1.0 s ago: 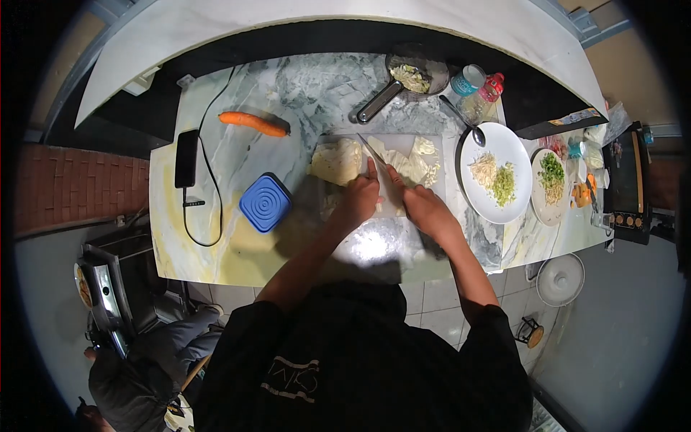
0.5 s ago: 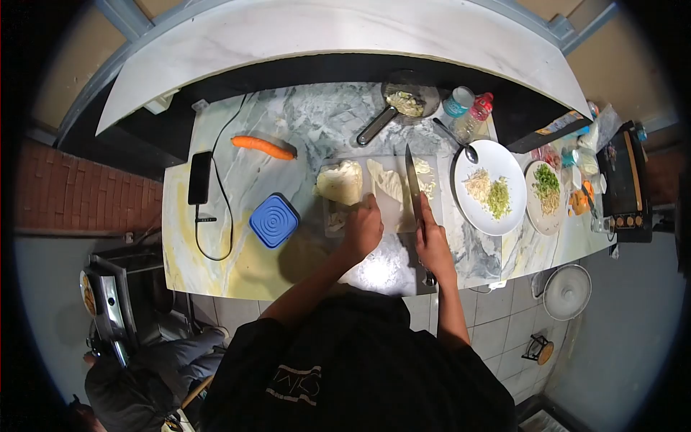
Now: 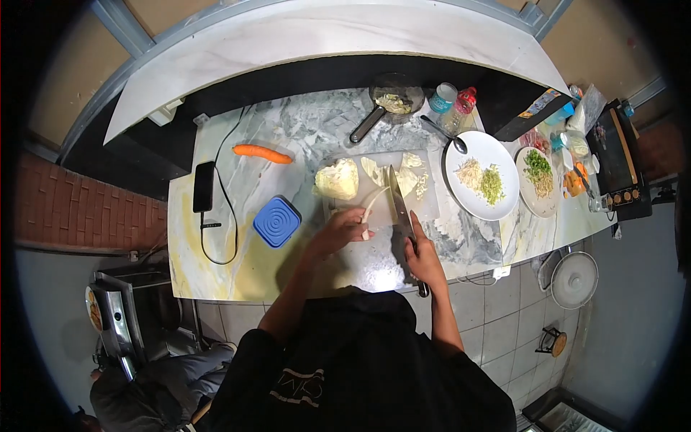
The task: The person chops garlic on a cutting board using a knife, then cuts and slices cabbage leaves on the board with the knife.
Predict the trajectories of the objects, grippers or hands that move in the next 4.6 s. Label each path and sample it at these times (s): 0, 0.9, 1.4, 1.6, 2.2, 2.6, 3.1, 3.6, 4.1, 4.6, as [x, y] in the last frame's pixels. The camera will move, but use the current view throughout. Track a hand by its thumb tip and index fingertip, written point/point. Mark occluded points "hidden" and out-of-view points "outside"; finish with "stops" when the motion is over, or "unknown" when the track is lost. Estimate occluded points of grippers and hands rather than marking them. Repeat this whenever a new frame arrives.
kitchen knife: [405, 221] [416, 220] [416, 218] [416, 216] [432, 210] [438, 212] stops
curved cabbage stem strip: [369, 204] [331, 234] [354, 214] [366, 204] [397, 190] stops
flat triangular cabbage leaf: [404, 180] [404, 180] [404, 180] [404, 180] [404, 178] [406, 179] [413, 172] [418, 176] stops
left hand: [366, 225]/[369, 213] [321, 236]/[308, 221] [350, 221]/[329, 213] [350, 218]/[336, 215] [398, 196]/[397, 181] [396, 200]/[397, 175] [408, 184]/[398, 176] [418, 158]/[403, 158] [416, 169]/[412, 156] [405, 175]/[409, 158]
right hand: [408, 241]/[415, 211] [421, 235]/[415, 214] [420, 233]/[415, 211] [420, 234]/[416, 211] [430, 227]/[431, 215] [437, 227]/[438, 221] [437, 230]/[438, 223] stops

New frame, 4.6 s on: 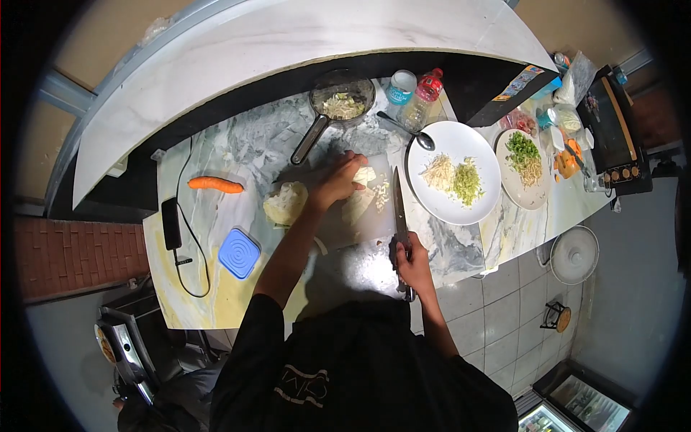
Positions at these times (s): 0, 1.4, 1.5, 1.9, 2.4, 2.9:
kitchen knife: [402, 228] [366, 249] [364, 254] [380, 253] [358, 258] [380, 256]
curled cabbage leaf piece: [364, 175] [328, 176] [328, 178] [331, 197] [352, 193] [346, 191]
left hand: [362, 187]/[365, 166] [324, 172]/[320, 166] [321, 178]/[314, 173] [327, 196]/[325, 184] [346, 201]/[345, 182] [346, 200]/[343, 177]
right hand: [400, 244]/[400, 241] [372, 262]/[371, 252] [368, 267]/[366, 253] [388, 274]/[387, 262] [366, 274]/[366, 265] [398, 285]/[399, 278]

